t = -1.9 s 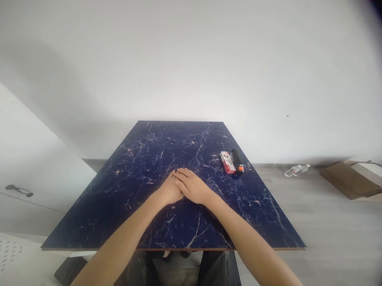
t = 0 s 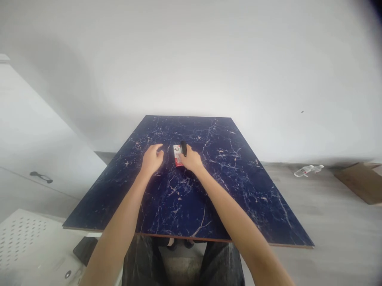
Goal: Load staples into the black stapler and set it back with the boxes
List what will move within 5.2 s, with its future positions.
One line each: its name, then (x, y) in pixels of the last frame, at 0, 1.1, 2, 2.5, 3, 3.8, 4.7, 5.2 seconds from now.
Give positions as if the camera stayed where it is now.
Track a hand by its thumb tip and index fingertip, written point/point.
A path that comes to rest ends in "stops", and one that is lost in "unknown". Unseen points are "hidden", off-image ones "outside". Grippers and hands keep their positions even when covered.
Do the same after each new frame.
black stapler with orange button: (184, 151) (146, 153) (147, 153) (144, 154) (144, 155) (143, 153) (146, 153) (147, 156)
red and white staple box: (178, 160) (136, 160) (136, 160) (134, 160) hidden hidden hidden (140, 160)
small white staple box with picture: (177, 149) (142, 148) stops
left hand: (162, 151)/(164, 145) (141, 160)/(143, 156) (142, 162)/(142, 155) (139, 163)/(140, 157) (139, 164)/(140, 158) (139, 161)/(140, 154) (139, 159)/(137, 151) (147, 170)/(148, 155)
right hand: (182, 154)/(186, 147) (155, 153)/(151, 147) (157, 147)/(154, 147) (157, 148)/(156, 146) (156, 147)/(155, 148) (162, 146)/(160, 144) (158, 154)/(155, 147) (156, 156)/(153, 149)

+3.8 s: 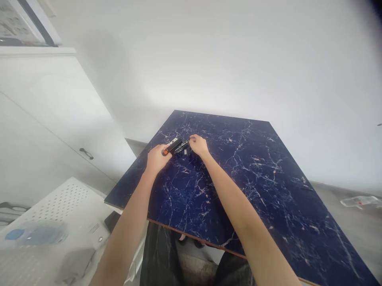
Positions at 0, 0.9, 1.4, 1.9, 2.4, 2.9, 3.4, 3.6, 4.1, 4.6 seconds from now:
black stapler with orange button: (174, 147) (175, 147) (176, 150) (180, 148) (180, 150) (203, 158) (219, 173) stops
red and white staple box: hidden hidden (168, 153) (173, 150) (174, 151) (196, 161) (212, 176) (210, 174) (204, 170) (203, 170)
small white staple box with picture: (174, 141) (172, 142) (172, 143) (173, 141) (175, 144) (199, 152) (215, 165) stops
silver strip of staples: (186, 152) (183, 152) (182, 151) (184, 151) (194, 160) (207, 172) (223, 187) (221, 183) (236, 187) (236, 187)
left hand: (169, 154)/(170, 147) (169, 152)/(168, 143) (175, 164)/(177, 149) (171, 153)/(174, 141) (174, 154)/(179, 147) (204, 171)/(203, 160) (214, 187)/(218, 174) (208, 180)/(211, 171) (203, 179)/(207, 166) (193, 165)/(196, 163)
right hand: (191, 142)/(188, 140) (186, 149)/(184, 142) (184, 151)/(182, 144) (189, 154)/(185, 144) (186, 156)/(182, 147) (209, 166)/(205, 166) (228, 187)/(221, 186) (228, 185)/(224, 186) (227, 179)/(228, 172) (228, 174)/(228, 174)

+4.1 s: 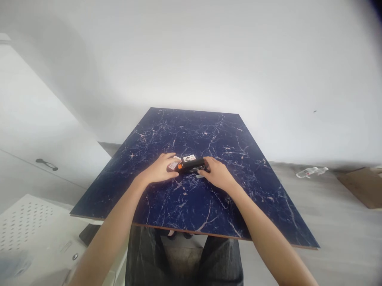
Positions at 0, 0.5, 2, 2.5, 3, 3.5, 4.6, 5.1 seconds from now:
red and white staple box: (174, 164) (175, 165) (183, 170) (180, 170) stops
silver strip of staples: (199, 176) (199, 176) (199, 176) (199, 176) (199, 176) (210, 180) (214, 194) (215, 187)
left hand: (179, 174)/(183, 161) (170, 162)/(173, 159) (186, 173)/(189, 166) (185, 170)/(188, 165) (185, 170)/(187, 164) (184, 170)/(187, 162) (185, 170)/(188, 164) (191, 172)/(193, 169)
right hand: (202, 171)/(202, 164) (203, 166)/(203, 166) (207, 169)/(205, 166) (210, 170)/(209, 167) (222, 170)/(220, 165) (213, 179)/(214, 181) (219, 194)/(215, 195) (220, 191)/(218, 190)

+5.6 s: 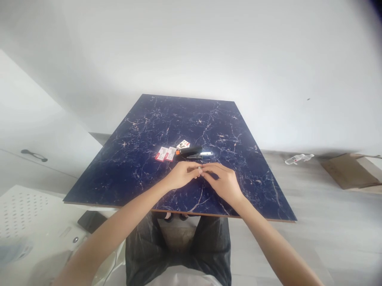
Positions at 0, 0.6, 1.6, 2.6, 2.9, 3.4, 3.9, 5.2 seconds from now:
silver strip of staples: (201, 169) (200, 166) (193, 155) (194, 156) (195, 157) (196, 156) (194, 156) hidden
left hand: (203, 171)/(205, 172) (202, 168)/(205, 164) (191, 157)/(194, 158) (192, 157)/(194, 159) (193, 158)/(195, 159) (194, 159)/(196, 161) (191, 157)/(193, 158) (199, 168)/(200, 154)
right hand: (205, 172)/(201, 172) (204, 170)/(202, 168) (208, 154)/(204, 154) (211, 153)/(208, 155) (208, 154)/(206, 157) (209, 153)/(207, 155) (208, 154)/(206, 156) (197, 153)/(201, 151)

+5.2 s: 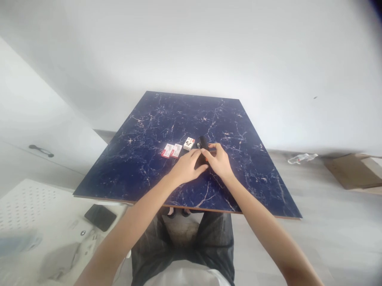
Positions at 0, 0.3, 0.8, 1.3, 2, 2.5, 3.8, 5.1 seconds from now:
black stapler with orange button: (204, 147) (202, 148) (200, 151) (200, 151) (201, 151) (200, 151) (256, 143) (259, 140)
red and white staple box: (171, 151) (172, 151) (176, 150) (191, 160) (191, 159) (191, 160) (247, 147) (249, 147)
small white staple box with picture: (189, 144) (189, 144) (189, 144) (189, 144) (191, 144) (191, 146) (243, 136) (246, 136)
left hand: (205, 165)/(206, 150) (169, 157)/(180, 143) (177, 158)/(182, 143) (193, 169)/(196, 158) (187, 139)/(192, 133) (189, 161)/(195, 143) (246, 153)/(244, 146) (198, 151)/(201, 139)
right hand: (203, 150)/(207, 148) (202, 153)/(207, 150) (200, 156)/(205, 156) (200, 157)/(204, 157) (199, 157)/(204, 156) (200, 156)/(203, 156) (258, 147)/(257, 145) (196, 149)/(194, 138)

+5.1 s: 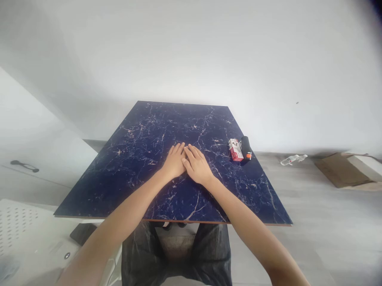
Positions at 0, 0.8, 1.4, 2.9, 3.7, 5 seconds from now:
black stapler with orange button: (246, 148) (246, 148) (246, 148) (231, 143) (141, 142) (141, 141)
red and white staple box: (237, 154) (237, 154) (237, 154) (223, 152) hidden hidden
small white staple box with picture: (233, 144) (233, 144) (233, 144) (222, 142) (138, 136) (140, 135)
left hand: (188, 161)/(190, 148) (182, 159)/(181, 150) (182, 159)/(181, 149) (187, 155)/(190, 150) (133, 142)/(139, 140) (136, 149)/(136, 145)
right hand: (185, 160)/(183, 148) (186, 158)/(182, 151) (186, 159)/(183, 152) (224, 145)/(234, 135) (149, 138)/(150, 131) (155, 134)/(154, 133)

